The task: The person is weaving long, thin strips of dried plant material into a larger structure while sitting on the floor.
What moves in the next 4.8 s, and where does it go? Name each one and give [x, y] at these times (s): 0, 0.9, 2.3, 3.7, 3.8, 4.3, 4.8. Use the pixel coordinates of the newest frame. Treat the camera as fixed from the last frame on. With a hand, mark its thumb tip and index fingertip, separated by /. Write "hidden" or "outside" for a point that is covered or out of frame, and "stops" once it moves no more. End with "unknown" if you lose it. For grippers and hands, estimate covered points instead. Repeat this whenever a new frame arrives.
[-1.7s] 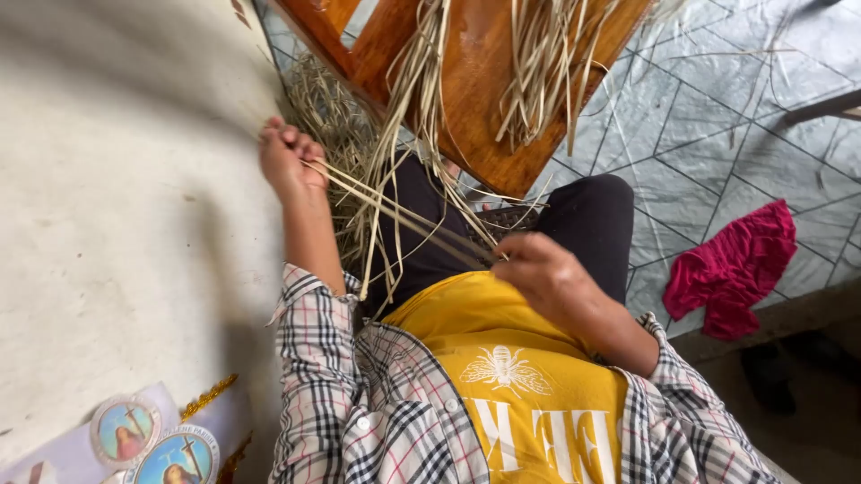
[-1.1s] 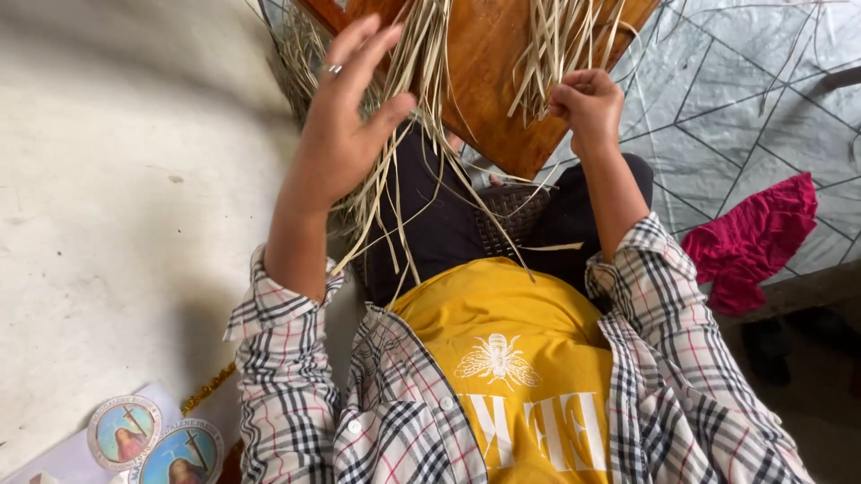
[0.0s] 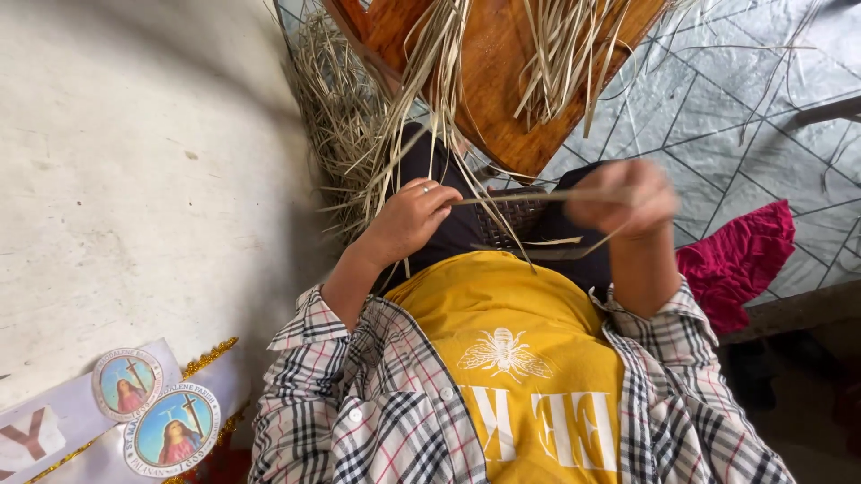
dried leaf strip: [552, 196] [575, 187] [499, 172] [425, 203] [423, 203] [431, 185] [563, 43]
left hand: [445, 208]/[460, 197] [490, 213]/[486, 203] [481, 196]/[477, 196] [309, 90]/[327, 76] [299, 89]/[316, 75] [279, 79]/[298, 70] unknown
right hand: [632, 218]/[625, 236] [495, 205]/[493, 204] [499, 199]/[495, 188] [507, 279]/[503, 277] [510, 279]/[505, 277] [537, 254]/[537, 250] [570, 89]/[573, 88]

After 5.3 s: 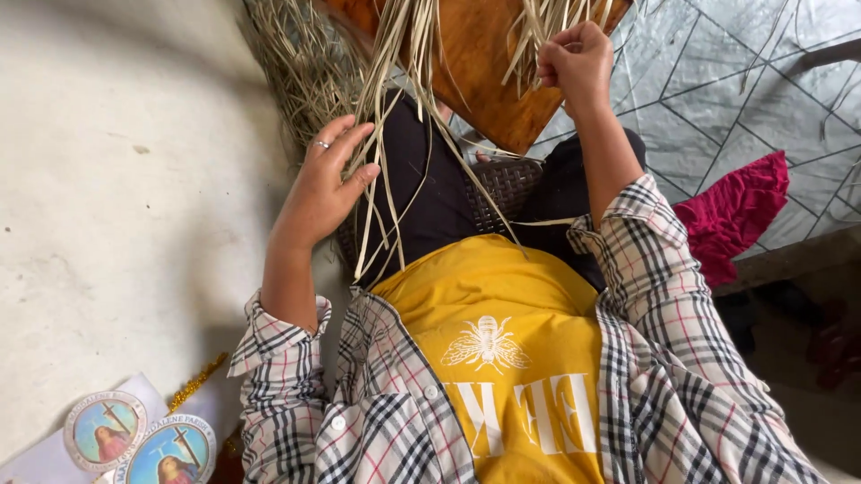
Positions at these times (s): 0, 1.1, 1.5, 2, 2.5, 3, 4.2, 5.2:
dried leaf strip: [460, 159] [535, 162] [602, 157] [471, 140] [472, 175] [410, 161] [412, 213] [563, 16]
left hand: [378, 167]/[370, 127] [424, 186]/[429, 175] [444, 195]/[443, 193] [323, 180]/[324, 184] [442, 184]/[444, 182] [259, 147]/[259, 141] [252, 108]/[264, 94] [544, 43]/outside
right hand: [543, 48]/[555, 49] [720, 89]/[711, 71] [459, 191]/[454, 184] [599, 104]/[595, 106] [473, 185]/[462, 175] [545, 171]/[542, 173] [555, 271]/[546, 267] [571, 67]/[573, 62]

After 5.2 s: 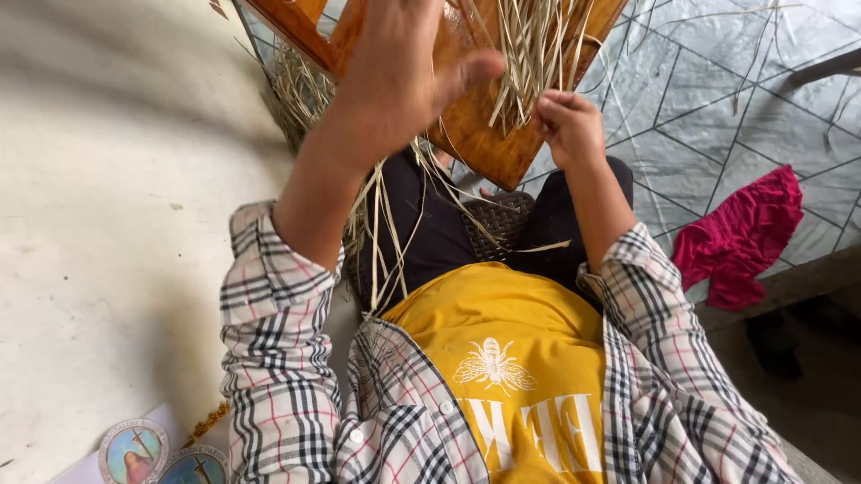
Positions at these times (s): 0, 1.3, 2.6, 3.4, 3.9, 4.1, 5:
dried leaf strip: [518, 250] [500, 248] [426, 242] [387, 247] [384, 234] [382, 228] [375, 179]
left hand: [502, 88]/outside [454, 247]/[472, 219] [373, 236]/[372, 239] [300, 177]/[316, 164] [227, 176]/[238, 164] [210, 171]/[217, 149] [147, 103]/[141, 85]
right hand: [546, 101]/[547, 96] [534, 257]/[536, 270] [478, 253]/[482, 254] [465, 305]/[465, 306] [502, 285]/[503, 286] [516, 282]/[513, 282] [545, 233]/[543, 228]

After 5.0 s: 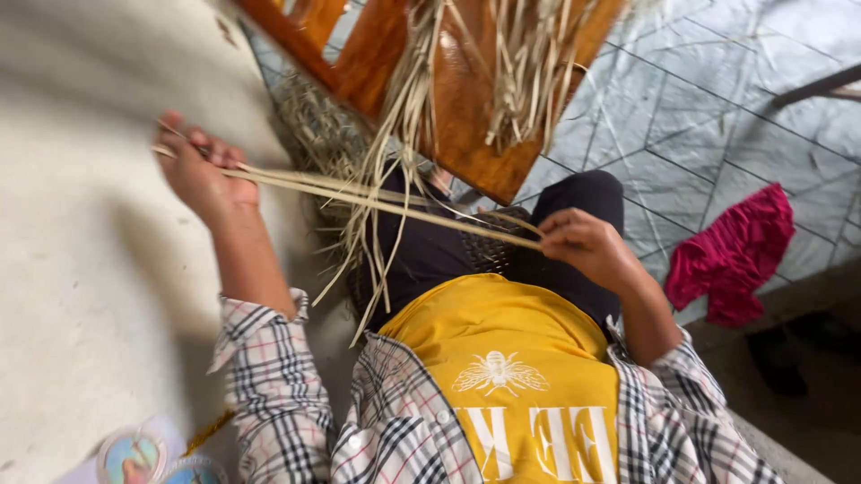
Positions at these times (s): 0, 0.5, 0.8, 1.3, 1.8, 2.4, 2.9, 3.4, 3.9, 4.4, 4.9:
dried leaf strip: [383, 202] [530, 91] [517, 101] hidden hidden hidden hidden hidden hidden hidden hidden
dried leaf strip: hidden hidden hidden [377, 240] [393, 227] [416, 254] [334, 232] [408, 267] [406, 283] [407, 246] [446, 195]
right hand: [548, 252]/[546, 247] [538, 129]/[545, 124] [526, 129]/[537, 129] [431, 229]/[423, 225] [423, 251]/[419, 250] [413, 239]/[405, 234] [432, 217]/[427, 213] [437, 321]/[443, 318] [551, 400]/[559, 398] [574, 330]/[554, 327] [521, 231]/[522, 226]

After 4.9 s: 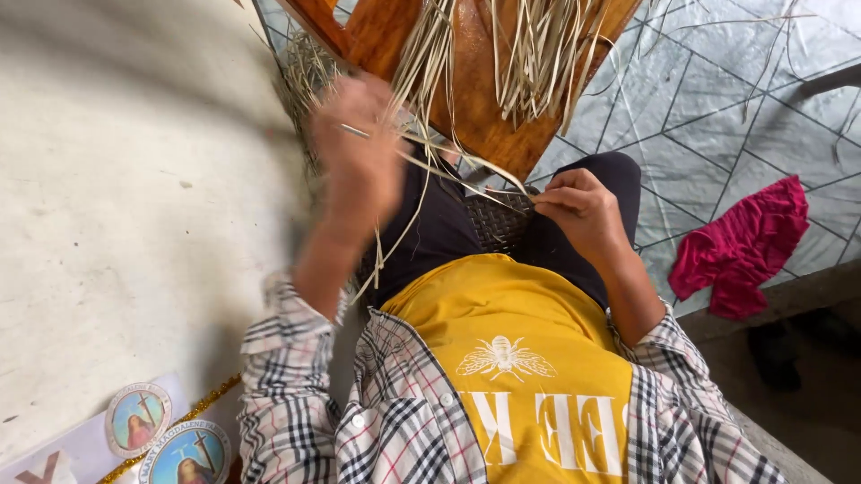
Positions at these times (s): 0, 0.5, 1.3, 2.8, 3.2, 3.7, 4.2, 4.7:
dried leaf strip: [464, 159] [471, 179] [511, 196] [554, 48] hidden hidden hidden hidden
dried leaf strip: hidden hidden hidden hidden [422, 200] [415, 206] [418, 171] [416, 185]
left hand: [377, 115]/[391, 108] [501, 202]/[501, 200] [482, 172]/[486, 163] outside [411, 152]/[417, 137] [398, 249]/[393, 255] [400, 238]/[386, 239] [401, 237]/[388, 239]
right hand: [536, 206]/[538, 200] [535, 223]/[534, 222] [558, 208]/[551, 210] [536, 111]/[548, 104] [543, 88]/[547, 81] [475, 160]/[460, 157] outside [492, 78]/[480, 74]

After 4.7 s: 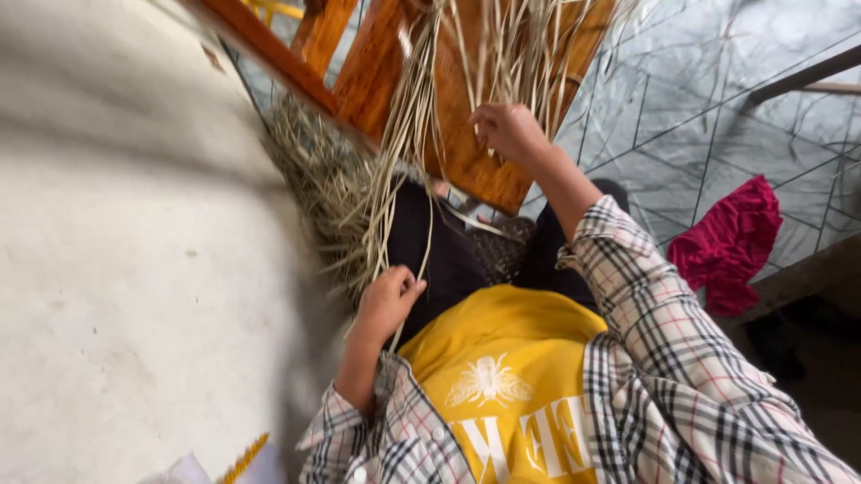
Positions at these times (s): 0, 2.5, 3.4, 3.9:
dried leaf strip: [429, 235] [448, 213] [525, 168] [473, 173]
left hand: [422, 287]/[410, 291] [328, 313]/[343, 304] [419, 269]/[423, 250] [369, 282]/[380, 268]

